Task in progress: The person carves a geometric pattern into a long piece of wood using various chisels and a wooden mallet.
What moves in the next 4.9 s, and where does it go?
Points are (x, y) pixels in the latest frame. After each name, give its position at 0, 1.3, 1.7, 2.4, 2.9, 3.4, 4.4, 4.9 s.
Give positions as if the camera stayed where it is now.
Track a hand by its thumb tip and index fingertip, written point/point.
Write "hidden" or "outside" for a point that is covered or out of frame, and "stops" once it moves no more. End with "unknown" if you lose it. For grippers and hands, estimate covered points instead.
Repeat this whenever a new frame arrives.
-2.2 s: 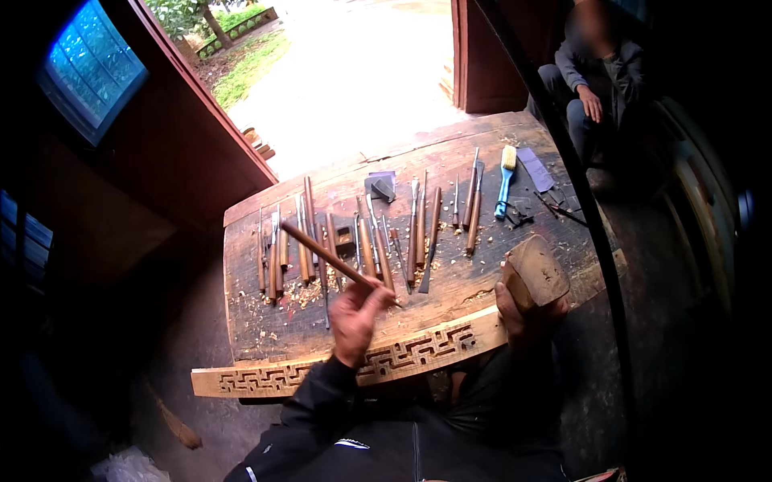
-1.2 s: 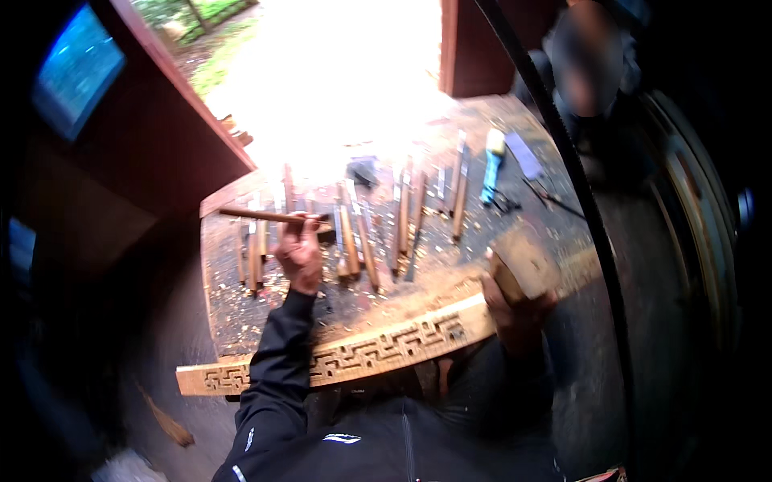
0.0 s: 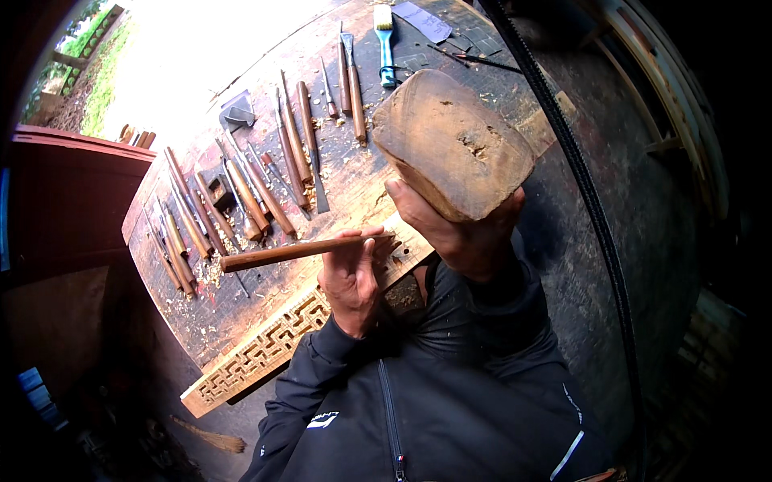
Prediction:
wooden mallet: (452, 147) (493, 170) (473, 207) (465, 210) (462, 212) stops
narrow chisel with wooden handle: (310, 248) (389, 210) (311, 249) (326, 262) (321, 261) (366, 230) (314, 256) (314, 259)
left hand: (368, 245)/(357, 229) (384, 232)/(384, 220) (362, 251)/(354, 237) (373, 246)/(370, 234) (379, 247)/(372, 235) (388, 238)/(384, 224) (374, 247)/(363, 230) (374, 246)/(366, 231)
right hand: (394, 197)/(402, 160) (513, 153)/(482, 97) (470, 207)/(503, 169) (462, 212)/(481, 171) (461, 210)/(482, 172) (458, 212)/(476, 174) (467, 206)/(469, 174) (465, 213)/(471, 174)

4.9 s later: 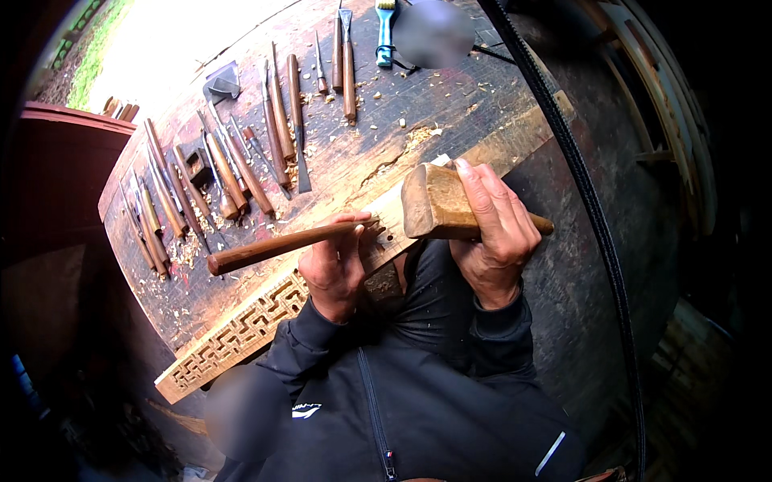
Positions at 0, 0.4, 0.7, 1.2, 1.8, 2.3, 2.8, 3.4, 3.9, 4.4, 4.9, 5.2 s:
narrow chisel with wooden handle: (293, 241) (309, 232) (379, 220) (383, 192) (266, 221) (287, 230) (299, 239) (273, 219) (280, 235) (281, 226) stops
left hand: (356, 229)/(350, 214) (362, 226)/(360, 211) (374, 223)/(384, 208) (368, 223)/(371, 211) (334, 230)/(321, 225) (353, 229)/(341, 218) (361, 228)/(354, 217) (340, 221)/(331, 208) (349, 230)/(344, 213) (348, 226)/(346, 210) stops

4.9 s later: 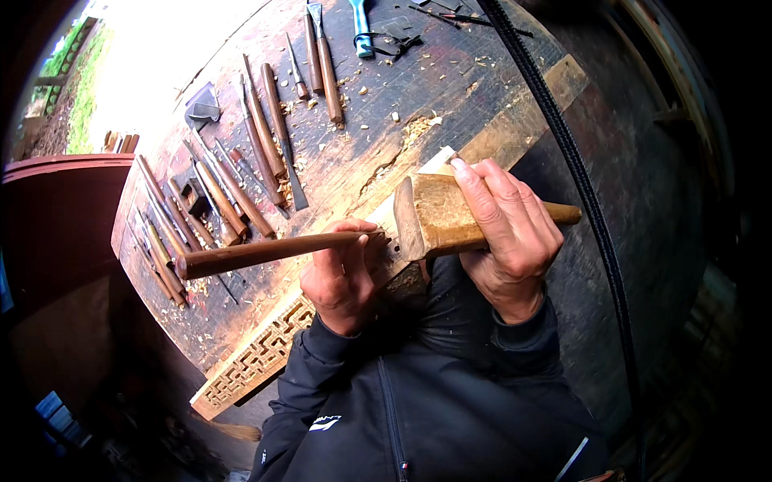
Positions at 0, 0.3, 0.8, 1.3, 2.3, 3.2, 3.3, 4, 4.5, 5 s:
wooden mallet: (456, 216) (454, 216) (454, 212) (476, 199) (490, 191) (476, 180) (476, 181) (459, 115) (450, 124) (450, 126)
narrow chisel with wooden handle: (285, 248) (285, 248) (372, 212) (206, 274) (216, 247) (258, 168) (260, 165) (265, 190) stops
wide flat chisel with wooden handle: (282, 133) (282, 133) (282, 133) (282, 133) (282, 133) (282, 133) (282, 133) (274, 115) (464, 222) (428, 290)
left hand: (349, 238)/(351, 224) (355, 237)/(352, 224) (377, 228)/(375, 215) (269, 271)/(261, 263) (271, 272)/(260, 253) (283, 206)/(258, 174) (287, 204)/(261, 172) (305, 145)/(293, 159) (373, 272)/(361, 263) (416, 293)/(410, 253)
right hand: (470, 208)/(465, 165) (471, 206)/(464, 165) (465, 207)/(465, 165) (480, 201)/(468, 151) (480, 199)/(470, 148) (477, 196)/(465, 146) (477, 197)/(465, 148) (468, 128)/(447, 96) (443, 216)/(450, 97) (537, 385)/(472, 337)

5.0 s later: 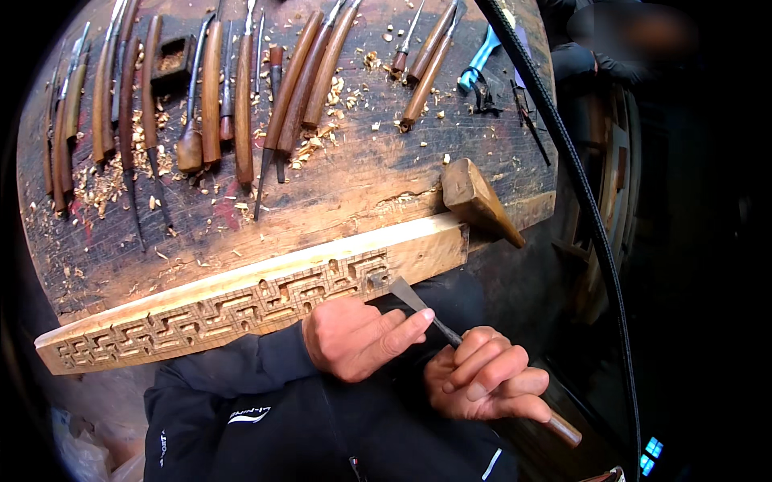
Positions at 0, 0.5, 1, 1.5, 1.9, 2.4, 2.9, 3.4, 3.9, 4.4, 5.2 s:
wide flat chisel with wooden handle: (476, 354) (446, 328) (432, 308) (421, 303) (419, 326) (432, 305) (430, 293) (433, 336) (446, 347) (446, 368) (448, 343)
left hand: (394, 329)/(425, 301) (390, 316)/(408, 281) (388, 305)/(399, 268) (385, 305)/(393, 268) (396, 316)/(407, 283) (402, 306)/(413, 267) (394, 302)/(405, 263) (394, 328)/(409, 294) (385, 322)/(416, 292) (385, 317)/(420, 299) (395, 297)/(415, 278)
right hand: (540, 421)/(494, 392) (542, 419)/(472, 381) (542, 388)/(461, 361) (522, 377)/(449, 356) (500, 428)/(453, 392) (541, 383)/(465, 364) (538, 340)/(459, 346) (516, 430)/(466, 399) (510, 432)/(458, 392) (510, 450)/(467, 393) (542, 429)/(475, 386)

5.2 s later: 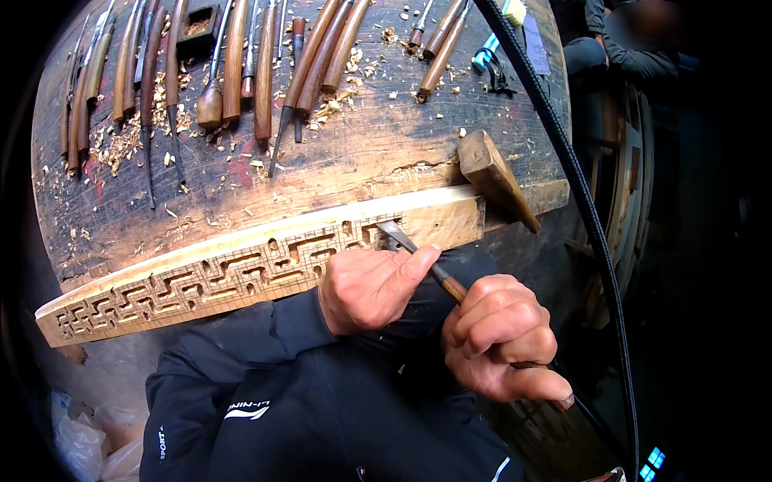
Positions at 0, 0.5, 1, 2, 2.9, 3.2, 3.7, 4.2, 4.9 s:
wide flat chisel with wooden handle: (468, 301) (464, 289) (453, 332) (400, 78) (385, 85) stops
left hand: (410, 268)/(432, 245) (410, 266)/(431, 236) (394, 319)/(426, 292) (292, 176)/(281, 159) (278, 148)/(268, 139) (145, 146)/(135, 153) (188, 119)/(175, 126) (183, 108)/(185, 124) (186, 115)/(178, 123)
right hand: (570, 403)/(496, 356) (578, 350)/(493, 330) (546, 436)/(483, 395) (398, 115)/(393, 79) (419, 129)/(412, 97) (411, 163)/(417, 154) (412, 166)/(417, 157) (407, 168)/(418, 177) (398, 170)/(415, 182)

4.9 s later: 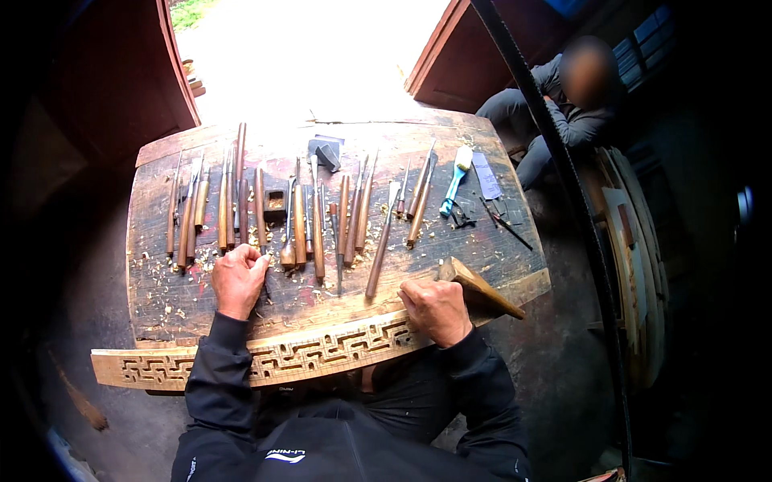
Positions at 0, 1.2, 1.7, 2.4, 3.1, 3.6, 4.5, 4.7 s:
narrow chisel with wooden handle: (343, 227) (343, 227) (354, 215) (244, 147) (458, 314) (497, 333) (461, 366) (460, 353)
left hand: (264, 256)/(257, 261) (343, 255)/(331, 251) (354, 241)/(341, 241) (267, 183)/(262, 179) (373, 295)/(382, 279) outside (433, 397)/(441, 346) (432, 374)/(437, 332)
right hand: (402, 292)/(414, 298) (406, 291)/(416, 294) (407, 290)/(417, 294) (408, 291)/(418, 297) (443, 293)/(438, 276) (471, 305)/(460, 297) (500, 407)/(478, 384) (526, 410)/(485, 379)

